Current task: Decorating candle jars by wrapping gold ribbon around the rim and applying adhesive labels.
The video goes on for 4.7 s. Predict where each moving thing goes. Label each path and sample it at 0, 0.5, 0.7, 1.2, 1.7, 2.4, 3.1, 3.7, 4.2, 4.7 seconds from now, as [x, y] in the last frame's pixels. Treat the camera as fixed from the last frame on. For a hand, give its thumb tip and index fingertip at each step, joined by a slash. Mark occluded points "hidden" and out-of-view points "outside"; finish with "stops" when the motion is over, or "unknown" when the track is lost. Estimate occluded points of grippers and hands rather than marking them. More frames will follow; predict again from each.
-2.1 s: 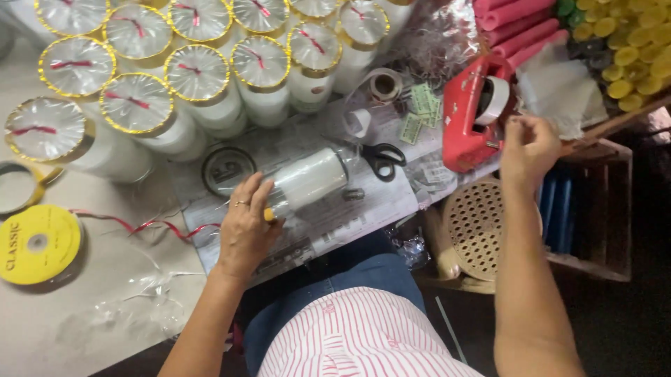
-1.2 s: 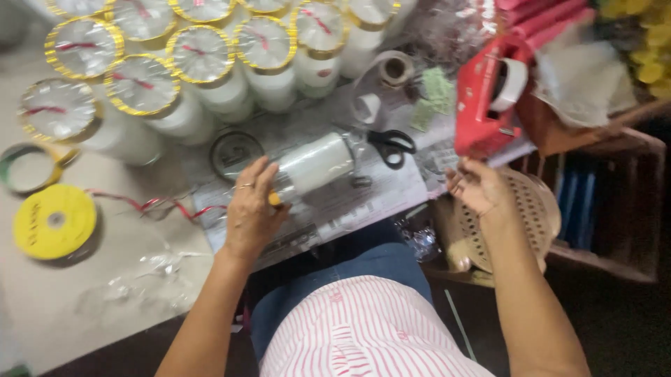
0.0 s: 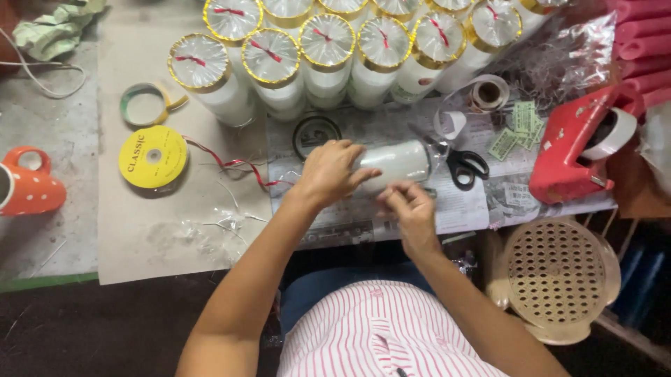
white candle jar with gold rim in clear wrap: [386, 164] [412, 150] [385, 153] [384, 154] [380, 149] [390, 150] stops
left hand: [380, 172]/[366, 152] [413, 164]/[399, 120] [381, 177]/[370, 131] [394, 133]/[394, 118] [394, 156]/[393, 129] [399, 149]/[393, 133] [394, 147]/[389, 136] [387, 147]/[388, 139] stops
right hand: [385, 190]/[386, 188] [383, 171]/[403, 145] [371, 186]/[400, 139] [389, 170]/[393, 158] [397, 146]/[391, 146] [605, 159]/[608, 159] [456, 170]/[453, 162] [388, 122]/[399, 105] [608, 163]/[607, 169] [584, 197]/[583, 202]

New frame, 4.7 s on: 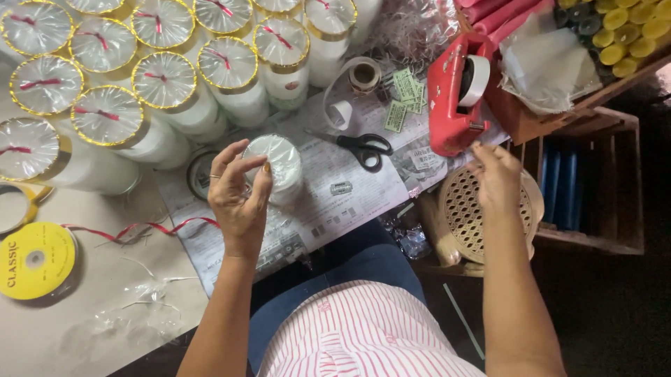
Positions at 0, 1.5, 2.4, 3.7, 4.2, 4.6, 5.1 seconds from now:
white candle jar with gold rim in clear wrap: [273, 170] [306, 186] [268, 191] [269, 184] stops
thin white tie string: hidden hidden hidden [390, 79] [410, 93] [359, 219] [301, 233]
left hand: [268, 166]/[264, 159] [270, 185]/[317, 180] [299, 205]/[251, 134] [219, 233]/[213, 219] [263, 251]/[266, 241] [343, 204]/[351, 202] [306, 232]/[311, 226]
right hand: [475, 143]/[477, 147] [311, 150]/[300, 159] [264, 150]/[264, 161] [383, 100]/[394, 94] [417, 85]/[413, 82] [368, 222]/[362, 221] [373, 234]/[360, 209]

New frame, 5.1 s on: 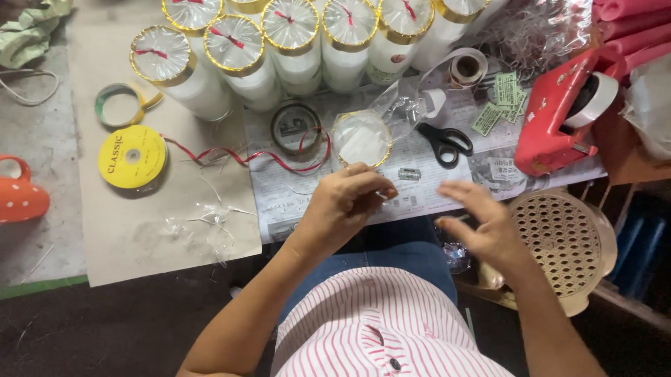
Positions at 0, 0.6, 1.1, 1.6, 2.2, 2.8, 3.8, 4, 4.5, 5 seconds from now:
white candle jar with gold rim in clear wrap: [360, 142] [360, 142] [360, 142] [360, 142] [361, 156] [357, 161] [374, 144] stops
thin white tie string: [383, 197] [386, 207] [394, 169] [417, 131] hidden hidden hidden hidden hidden hidden
left hand: [387, 197]/[394, 193] [381, 193]/[388, 188] [394, 165]/[340, 67] [362, 140]/[361, 109] [375, 124]/[369, 127] [394, 164]/[391, 117] [385, 133]/[373, 137] [383, 135]/[376, 136] [385, 134]/[380, 140] [389, 134]/[384, 134]
right hand: [442, 224]/[437, 196] [449, 190]/[404, 226] [395, 177]/[404, 128] [422, 127]/[416, 123] [356, 149]/[374, 149] [354, 136]/[364, 133] [413, 59]/[402, 107] [404, 66]/[406, 118] [386, 105]/[414, 128] [394, 99]/[395, 117]

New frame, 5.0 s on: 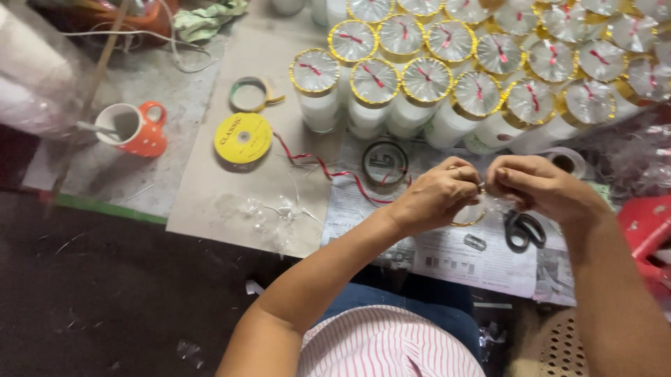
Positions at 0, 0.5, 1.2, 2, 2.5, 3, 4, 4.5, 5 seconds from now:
white candle jar with gold rim in clear wrap: [463, 206] [464, 205] [469, 210] [472, 208] [632, 338] [535, 276] [498, 293] [456, 220] [454, 217]
thin white tie string: hidden [510, 177] [485, 173] [468, 191] hidden hidden hidden [476, 194] [456, 187]
left hand: [483, 200]/[477, 198] [481, 196]/[477, 195] [479, 192]/[470, 197] [484, 189]/[475, 193] [630, 313]/outside [576, 257]/[586, 256] [545, 280]/[540, 286] [469, 202]/[470, 207] [462, 199]/[468, 205]
right hand: [498, 172]/[491, 187] [532, 178]/[530, 187] [480, 182]/[471, 178] [475, 230]/[470, 234] [498, 242]/[500, 242] [586, 285]/[580, 265] [545, 252]/[540, 236] [489, 193]/[485, 195] [490, 173]/[483, 185]

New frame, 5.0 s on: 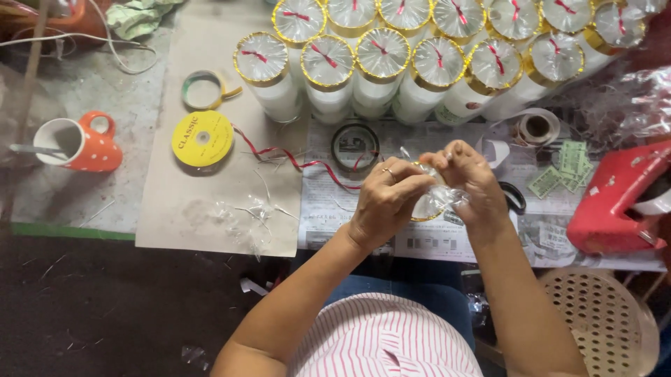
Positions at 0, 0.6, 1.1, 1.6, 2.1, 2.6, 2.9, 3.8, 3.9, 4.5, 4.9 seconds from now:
black-handled scissors: [508, 196] [508, 196] [508, 196] [508, 196] [508, 196] [508, 196] [508, 196] hidden hidden [489, 187] [496, 207]
thin white tie string: [421, 168] [426, 210] [433, 194] [425, 199] [415, 186] [406, 174] [412, 179] [421, 195] [423, 195] [428, 166] [431, 171]
left hand: [426, 180]/[433, 187] [435, 180]/[420, 187] [428, 174]/[420, 172] [426, 170]/[416, 170] [392, 189]/[390, 192] [406, 182]/[411, 178] [397, 180]/[401, 178] [406, 229]/[408, 233] [412, 232]/[413, 234] [399, 185]/[397, 181] [432, 154]/[425, 158]
right hand: [457, 148]/[451, 161] [437, 225]/[429, 234] [446, 226]/[435, 239] [401, 232]/[407, 244] [387, 169]/[391, 175] [408, 164]/[415, 173] [413, 150]/[409, 153] [429, 149]/[438, 160] [429, 148]/[437, 159] [502, 205]/[501, 193] [505, 239]/[505, 212]

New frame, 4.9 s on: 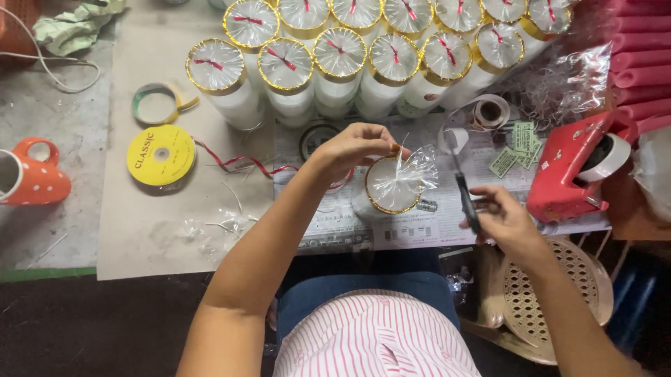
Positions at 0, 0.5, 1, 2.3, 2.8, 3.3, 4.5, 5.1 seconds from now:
black-handled scissors: [463, 191] [410, 237] [466, 218] [456, 188] stops
shiny red ribbon: [257, 164] [257, 164] [257, 164] [279, 212] [315, 166] [315, 157] [293, 163] [302, 155]
thin white tie string: [399, 163] [387, 176] [312, 189] hidden hidden hidden hidden hidden
left hand: [398, 146]/[393, 151] [374, 177]/[379, 176] [293, 198]/[293, 191] [328, 244]/[331, 226] [385, 190]/[386, 174] [389, 189]/[398, 193] [384, 151]/[379, 147] [383, 175]/[381, 166]
right hand: [475, 219]/[472, 194] [441, 272]/[398, 247] [470, 254]/[453, 219] [374, 231]/[361, 227] [426, 203]/[424, 204] [402, 158]/[401, 155] [395, 166]/[393, 166] [404, 169]/[394, 161]

